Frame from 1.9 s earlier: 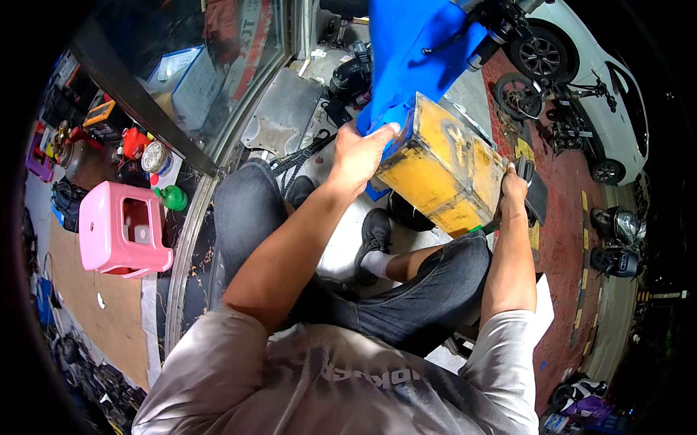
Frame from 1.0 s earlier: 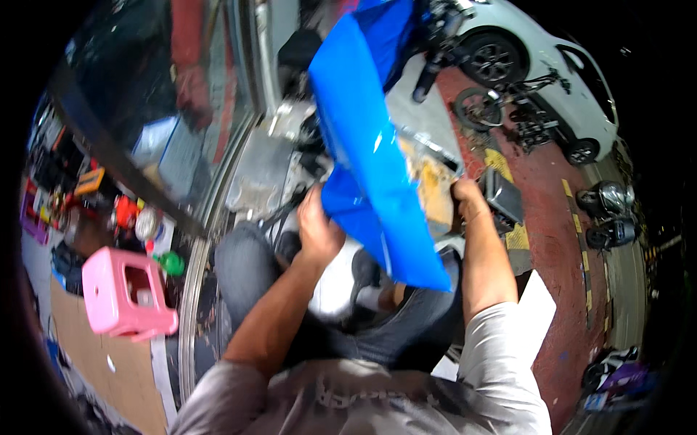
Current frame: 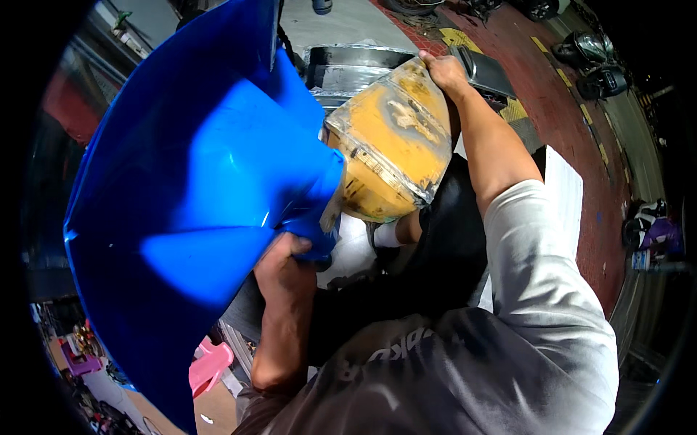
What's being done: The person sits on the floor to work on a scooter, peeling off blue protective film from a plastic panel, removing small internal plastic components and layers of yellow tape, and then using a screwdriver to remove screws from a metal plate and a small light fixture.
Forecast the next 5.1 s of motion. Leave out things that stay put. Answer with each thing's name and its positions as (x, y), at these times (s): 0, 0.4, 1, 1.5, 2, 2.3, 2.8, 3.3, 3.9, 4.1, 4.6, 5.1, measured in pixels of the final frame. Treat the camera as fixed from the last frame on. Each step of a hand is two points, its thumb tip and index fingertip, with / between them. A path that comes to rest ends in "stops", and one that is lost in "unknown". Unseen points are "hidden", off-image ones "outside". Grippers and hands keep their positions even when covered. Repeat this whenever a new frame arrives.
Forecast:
blue plastic wrap: (196, 179) (96, 190) (134, 206) (206, 270) (251, 324) (252, 320) (260, 330) (292, 365) (294, 377) (276, 388) (278, 386) (236, 364)
worn yellow taped casing: (390, 141) (420, 98) (402, 65) (402, 67) (404, 58) (413, 47) (421, 62) (438, 72) (421, 66) (417, 67) (408, 68) (400, 69)
left hand: (300, 246)/(296, 212) (123, 278)/(118, 239) (153, 278)/(146, 233) (206, 332)/(201, 322) (231, 365)/(236, 358) (234, 355)/(239, 356) (235, 373)/(237, 377) (247, 383)/(244, 386) (245, 353)/(237, 339) (271, 348)/(262, 337) (268, 337)/(268, 342) (285, 364)/(280, 360)
right hand: (418, 54)/(433, 69) (484, 40)/(479, 58) (473, 26)/(459, 34) (470, 23)/(456, 31) (464, 23)/(450, 26) (465, 21)/(453, 27) (466, 22)/(459, 30) (472, 22)/(472, 34) (458, 20)/(453, 29) (457, 17)/(452, 27) unknown

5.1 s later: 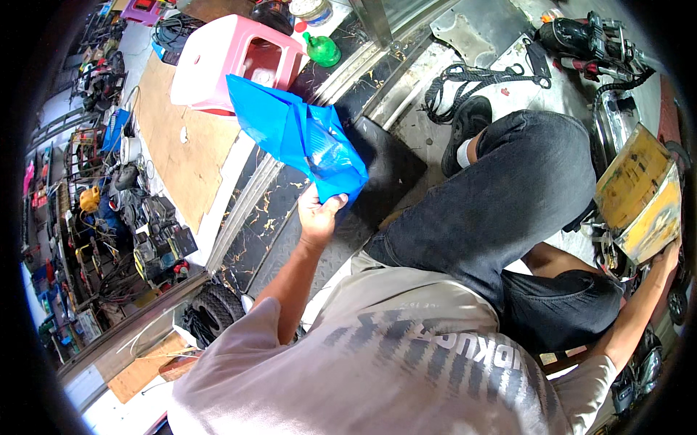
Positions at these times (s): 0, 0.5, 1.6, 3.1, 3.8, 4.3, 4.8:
blue plastic wrap: (302, 138) (311, 120) (392, 99) (404, 113) (399, 116) (406, 116) (409, 110)
worn yellow taped casing: (639, 194) (642, 194) (639, 207) (635, 224) (622, 231) (629, 230) (629, 229)
left hand: (342, 196)/(343, 188) (372, 177)/(375, 164) (413, 180)/(409, 164) (437, 191)/(432, 182) (426, 184)/(423, 175) (436, 190)/(427, 185) (444, 169)/(428, 169)
right hand: (680, 232)/(670, 223) (681, 238)/(673, 226) (679, 244)/(670, 235) (675, 254)/(663, 254) (671, 259)/(657, 258) (674, 256)/(661, 253) (673, 257)/(661, 253)

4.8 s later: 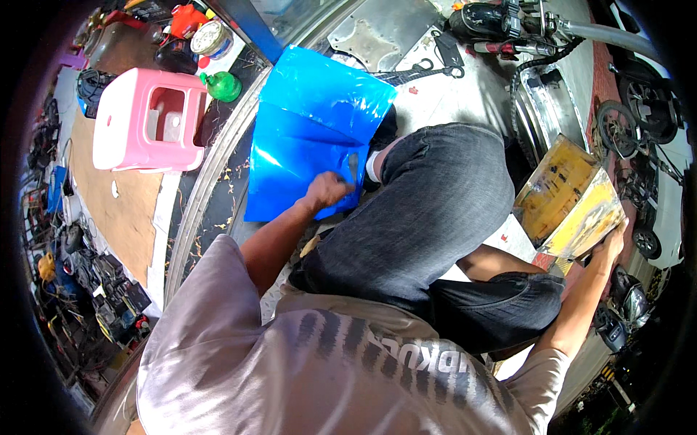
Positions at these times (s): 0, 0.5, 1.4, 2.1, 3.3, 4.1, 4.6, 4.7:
blue plastic wrap: (314, 130) (316, 121) (317, 121) (316, 119) (314, 119) (318, 124) (324, 112) (400, 107)
worn yellow taped casing: (570, 199) (567, 204) (565, 208) (564, 215) (557, 221) (552, 211) (566, 195) (566, 190)
left hand: (357, 184)/(343, 185) (381, 145)/(352, 146) (365, 141)/(352, 137) (362, 141)/(347, 144) (346, 143)/(340, 146) (341, 141)/(345, 145) (333, 135)/(331, 143) (336, 123)/(331, 136)
right hand: (626, 217)/(611, 215) (624, 223)/(608, 220) (621, 224)/(605, 227) (619, 231)/(604, 230) (618, 231)/(602, 232) (619, 224)/(604, 222) (621, 233)/(610, 220) (620, 235)/(609, 222)

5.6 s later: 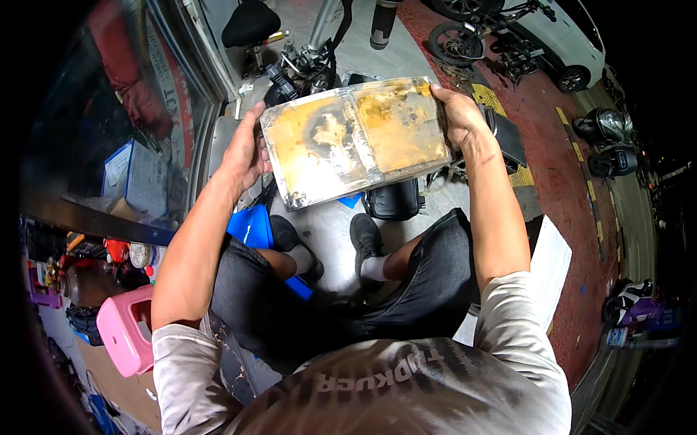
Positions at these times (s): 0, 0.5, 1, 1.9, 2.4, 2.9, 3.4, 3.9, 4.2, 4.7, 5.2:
worn yellow taped casing: (354, 139) (348, 134) (368, 137) (318, 178) (319, 176) (322, 157) (320, 168) (324, 168) (319, 164) (306, 159) (301, 143)
left hand: (261, 102)/(286, 116) (250, 106)/(270, 109) (293, 149)/(290, 137) (318, 125)/(304, 127) (304, 160)/(305, 162) (291, 154)/(296, 141) (273, 163)/(280, 143) (276, 159)/(281, 141) (273, 155)/(278, 138) (264, 147)/(266, 136) (268, 124)/(265, 119)
right hand: (433, 84)/(419, 92) (430, 86)/(419, 90) (425, 84)/(419, 89) (335, 169)/(332, 164) (335, 189)/(331, 183) (332, 201)/(338, 192) (328, 220)/(336, 202) (323, 212)/(332, 191) (335, 179)/(342, 169) (335, 157)/(338, 149) (353, 140)/(354, 132)

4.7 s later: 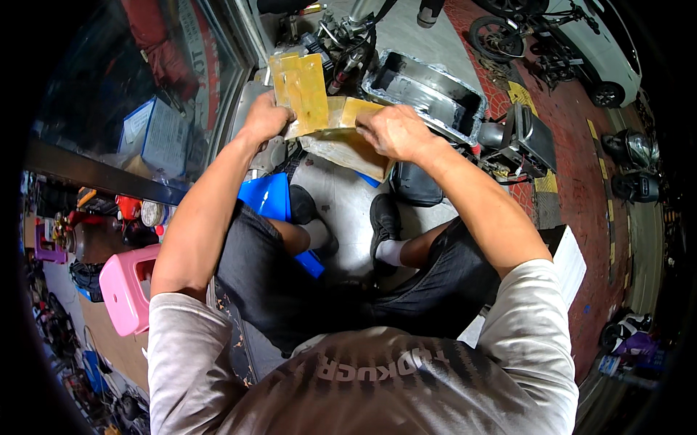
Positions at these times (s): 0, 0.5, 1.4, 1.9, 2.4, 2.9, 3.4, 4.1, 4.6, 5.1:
worn yellow taped casing: (335, 130) (332, 114) (335, 117) (342, 120) (370, 162) (374, 162) (377, 142) (366, 149) (388, 139) (403, 135)
flat yellow plastic sheet: hidden (363, 121) (357, 113) (354, 110) (364, 104) (370, 101) (445, 82) (512, 99) (484, 98) (465, 102)
left hand: (292, 114)/(295, 103) (298, 91)/(296, 86) (307, 80)/(306, 84) (307, 81)/(305, 84) (326, 90)/(326, 96) (327, 89)/(332, 99) (338, 86)/(341, 96) (330, 125)/(327, 128) (341, 123)/(347, 124) (357, 125)/(365, 121)
right hand: (367, 132)/(369, 124) (388, 117)/(389, 109) (373, 132)/(384, 103) (381, 121)/(389, 109) (388, 112)/(401, 112) (395, 109)/(405, 111) (511, 58)/(503, 63) (542, 111)/(540, 114) (523, 109)/(519, 109) (505, 107)/(500, 113)

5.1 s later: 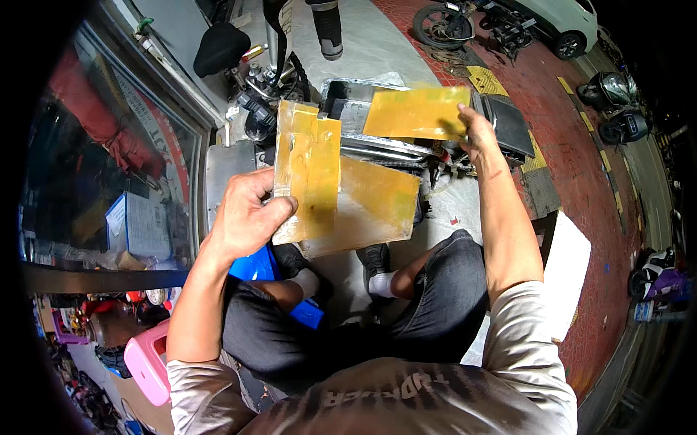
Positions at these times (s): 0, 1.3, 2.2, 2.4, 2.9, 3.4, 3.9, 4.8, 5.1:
blue plastic wrap: (254, 268) (254, 268) (254, 268) (254, 268) (240, 321) (191, 413) (227, 418) (201, 425) (201, 425)
worn yellow taped casing: (338, 194) (406, 104) (397, 112) (398, 112) (398, 108) (385, 113) (380, 120) (368, 111) (368, 111)
flat yellow plastic sheet: (417, 113) (444, 112) hidden hidden hidden hidden hidden hidden hidden
left hand: (287, 201)/(297, 191) (458, 141)/(449, 149) (384, 153)/(380, 144) (276, 211)/(272, 207) (229, 289)/(229, 283) (173, 410)/(169, 402) (191, 431)/(190, 428) (235, 313)/(235, 316) (228, 308)/(240, 313)
right hand: (460, 105)/(458, 111) (466, 97)/(452, 106) (459, 97)/(459, 96) (463, 97)/(466, 93) (423, 98)/(426, 96) (347, 97)/(352, 85) (321, 109)/(325, 93) (330, 173)/(330, 154) (325, 203)/(323, 188)

